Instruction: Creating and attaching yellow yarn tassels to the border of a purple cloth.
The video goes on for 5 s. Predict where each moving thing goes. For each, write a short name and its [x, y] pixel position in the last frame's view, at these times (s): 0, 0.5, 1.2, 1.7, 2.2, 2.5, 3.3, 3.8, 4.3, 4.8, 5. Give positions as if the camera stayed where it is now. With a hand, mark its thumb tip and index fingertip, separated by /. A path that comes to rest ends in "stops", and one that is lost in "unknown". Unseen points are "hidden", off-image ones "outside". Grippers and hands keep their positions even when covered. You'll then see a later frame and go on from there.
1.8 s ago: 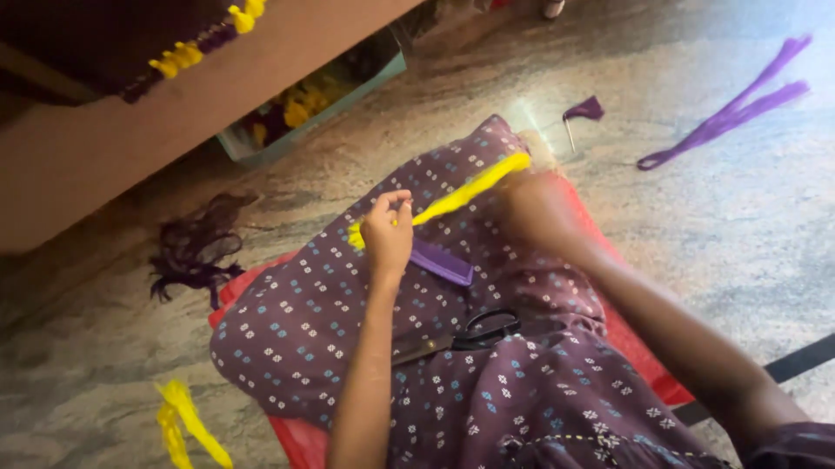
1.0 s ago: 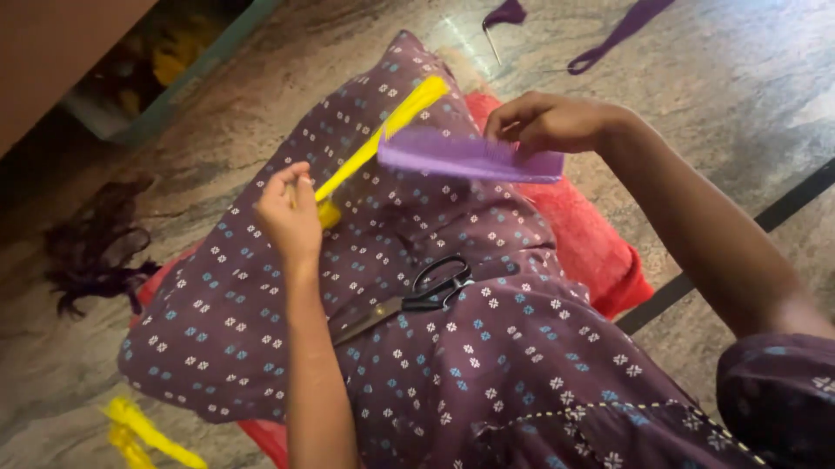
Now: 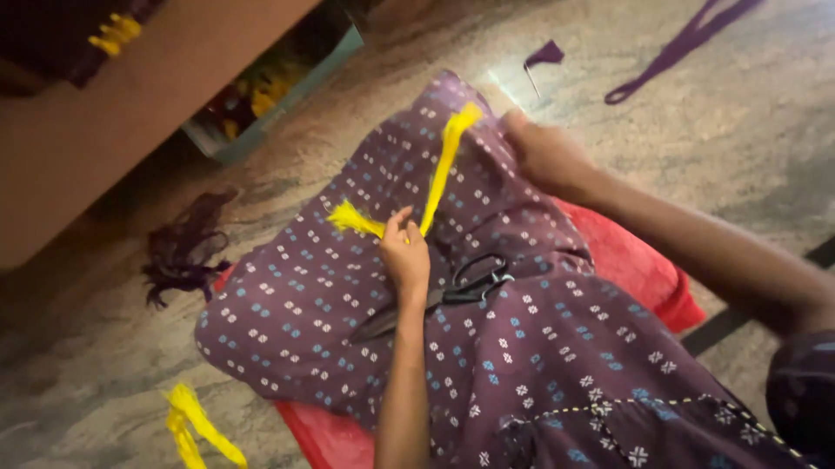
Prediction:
yellow yarn bundle: [432, 206] [438, 218] [434, 227] [436, 226] [437, 231] [438, 237] [438, 240] [433, 247] [424, 230] [310, 280] [289, 318]
purple plastic comb: [480, 108] [496, 119] [507, 102] [505, 115] [511, 104] [509, 113] [492, 130] [496, 148] [506, 289] stops
left hand: [412, 222]/[409, 209] [413, 231]/[414, 219] [407, 241]/[408, 229] [410, 241]/[413, 229] [410, 248]/[406, 234] [411, 256]/[405, 241] [416, 262]/[409, 244] [414, 263]/[407, 249] [389, 229]/[381, 207] [258, 264]/[245, 244] [228, 320]/[215, 303]
right hand: [514, 142]/[515, 131] [523, 143]/[527, 130] [524, 149]/[530, 137] [514, 166]/[512, 145] [517, 157]/[520, 142] [523, 165]/[521, 152] [507, 181]/[504, 165] [534, 165]/[525, 154] [451, 237]/[444, 219] [397, 227]/[395, 234] [387, 242]/[387, 249]

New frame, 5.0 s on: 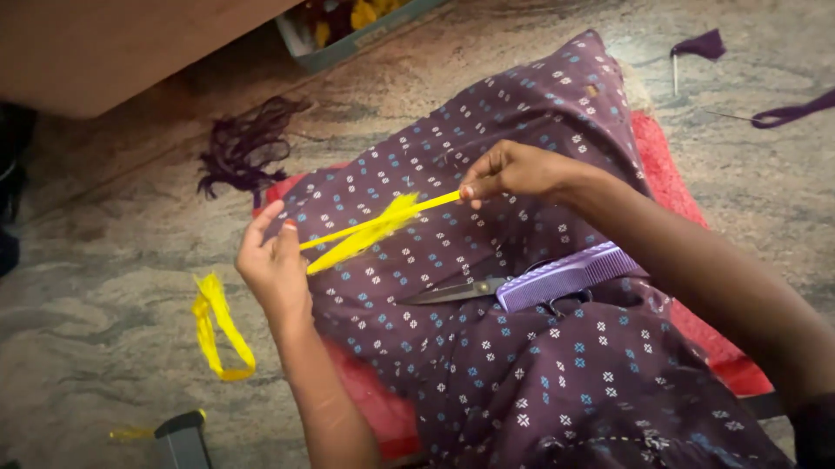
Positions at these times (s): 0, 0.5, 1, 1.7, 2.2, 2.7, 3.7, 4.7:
yellow yarn bundle: [350, 241] [314, 270] [323, 252] [327, 249] [352, 241] [348, 239] [321, 256] [325, 259]
metal sewing needle: hidden hidden hidden hidden hidden hidden [444, 132] [422, 157]
left hand: [291, 226]/[281, 205] [247, 263]/[228, 254] [433, 194]/[421, 187] [438, 180]/[436, 169] [426, 177]/[420, 167] [414, 163]/[408, 153] [404, 146]/[412, 139] [393, 161]/[400, 156]
right hand: [467, 193]/[463, 200] [421, 205]/[418, 205] [444, 200]/[435, 200] [453, 178]/[447, 181] outside outside [449, 128]/[456, 132] [435, 158]/[444, 158]

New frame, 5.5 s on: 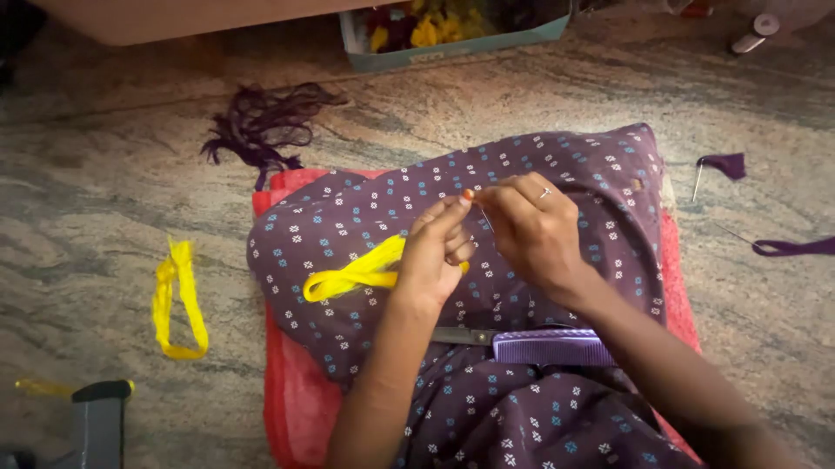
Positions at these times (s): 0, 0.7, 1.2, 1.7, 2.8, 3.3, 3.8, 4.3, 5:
yellow yarn bundle: [357, 275] [364, 267] [366, 266] [367, 268] [367, 262] [367, 266] [372, 266] [365, 265] [449, 213]
metal sewing needle: [485, 218] [500, 247] [495, 239] hidden hidden [483, 213] [482, 202] [471, 218] [481, 157]
left hand: [463, 202]/[469, 203] [483, 211]/[479, 206] [484, 204]/[487, 203] [466, 183]/[478, 194] [484, 184]/[484, 193] [476, 213]/[468, 214] [455, 233]/[458, 237] [464, 210]/[460, 221] [469, 239]/[462, 261]
right hand: [484, 201]/[483, 194] [495, 209]/[490, 216] [498, 200]/[492, 200] [493, 194]/[489, 193] [497, 199]/[487, 203] [485, 220]/[483, 210] [487, 204]/[489, 198] [476, 223]/[477, 215] [486, 160]/[498, 163]

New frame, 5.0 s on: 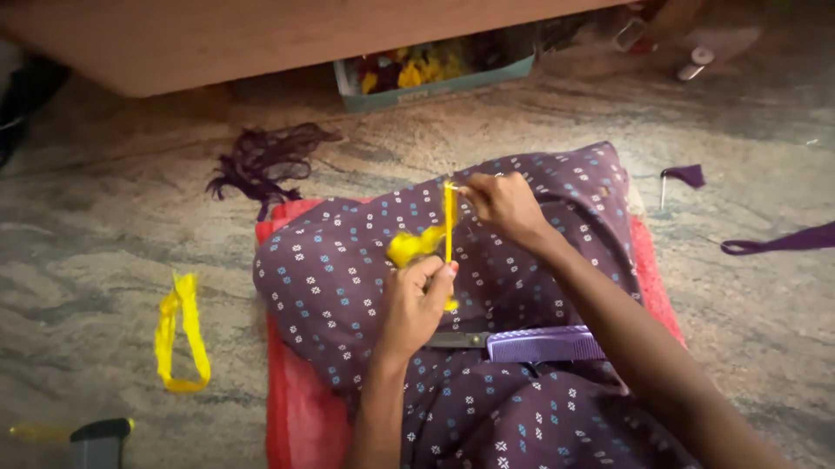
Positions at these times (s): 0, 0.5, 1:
yellow yarn bundle: [431, 241] [574, 142] [610, 213]
metal sewing needle: [459, 188] [650, 84] [618, 221]
left hand: [450, 264]/[446, 286] [503, 219]/[500, 247] [555, 215]/[554, 205]
right hand: [464, 191]/[475, 193] [643, 90]/[656, 104] [619, 227]/[625, 233]

